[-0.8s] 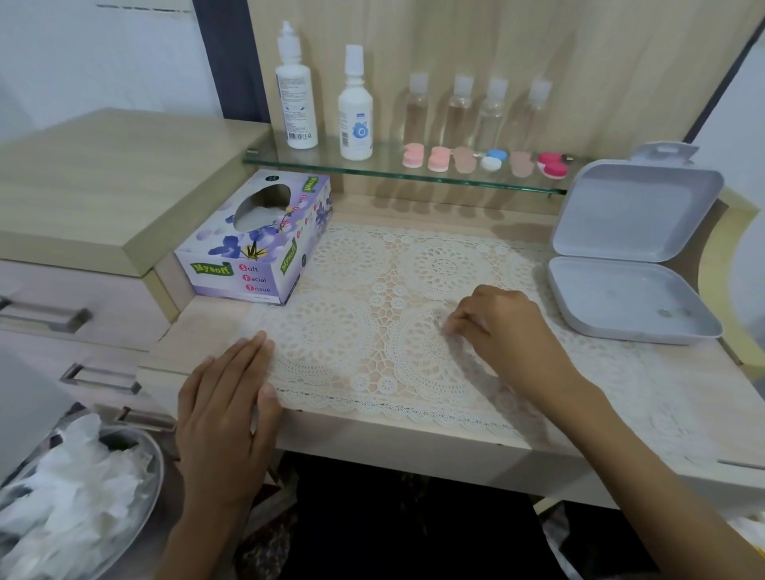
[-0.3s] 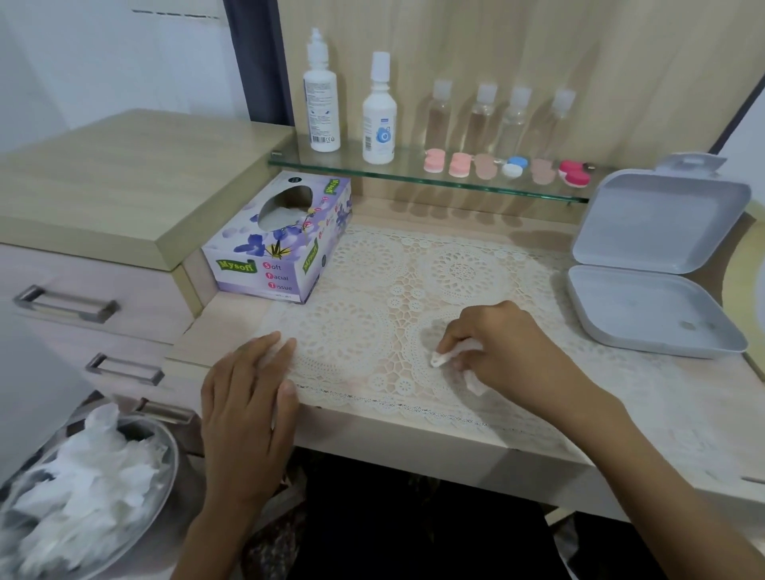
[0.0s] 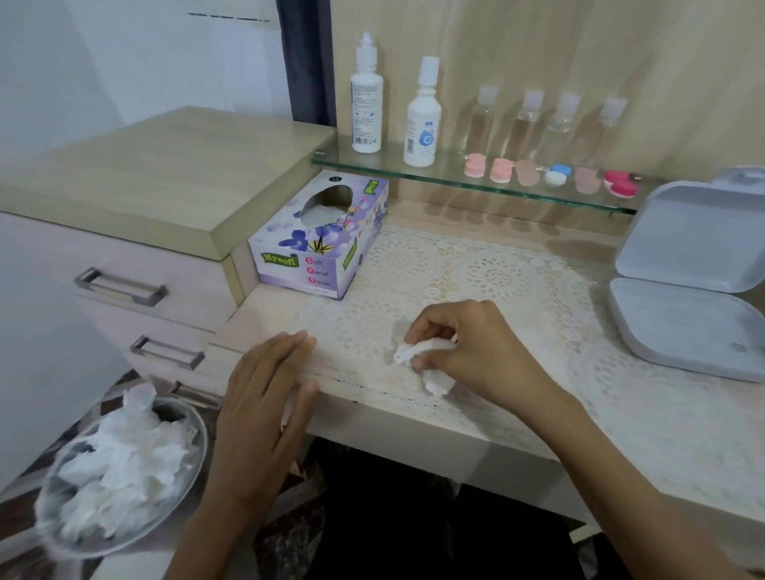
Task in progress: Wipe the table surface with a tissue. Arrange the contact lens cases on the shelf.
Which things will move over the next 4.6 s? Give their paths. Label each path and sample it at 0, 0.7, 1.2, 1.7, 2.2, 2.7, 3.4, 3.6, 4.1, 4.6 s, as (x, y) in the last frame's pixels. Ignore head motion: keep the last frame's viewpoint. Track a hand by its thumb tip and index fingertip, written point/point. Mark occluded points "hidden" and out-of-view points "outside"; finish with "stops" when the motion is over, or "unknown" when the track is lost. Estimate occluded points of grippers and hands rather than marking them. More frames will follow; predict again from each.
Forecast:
crumpled white tissue: (427, 361) (124, 404) (86, 452) (104, 510) hidden hidden hidden hidden hidden hidden
left hand: (311, 377)/(312, 340) (34, 473)/(38, 439) (28, 520)/(36, 491) (63, 533)/(70, 512) (69, 510)/(77, 484) (172, 342)/(188, 321) (475, 238)/(481, 224) (464, 208)/(488, 175) (480, 173)/(482, 156) (483, 172)/(493, 144)
right hand: (424, 363)/(408, 350) (131, 393)/(103, 392) (117, 444)/(101, 450) (118, 493)/(99, 495) (81, 457)/(62, 454) (275, 322)/(258, 318) (538, 243)/(531, 227) (541, 204)/(534, 182) (502, 165)/(496, 163) (531, 172)/(524, 157)

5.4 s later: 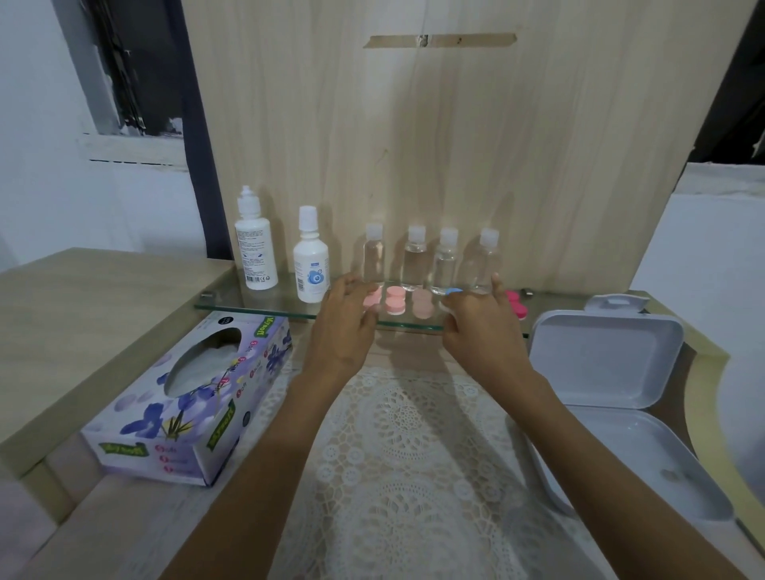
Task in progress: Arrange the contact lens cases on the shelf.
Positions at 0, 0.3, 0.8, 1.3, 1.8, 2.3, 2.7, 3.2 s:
right hand: (463, 316)/(454, 321) (454, 310)/(452, 309) (460, 309)/(455, 313) (481, 292)/(463, 287) (493, 295)/(479, 298) (521, 273)/(509, 262) (510, 310)/(506, 303) (511, 320)/(503, 308)

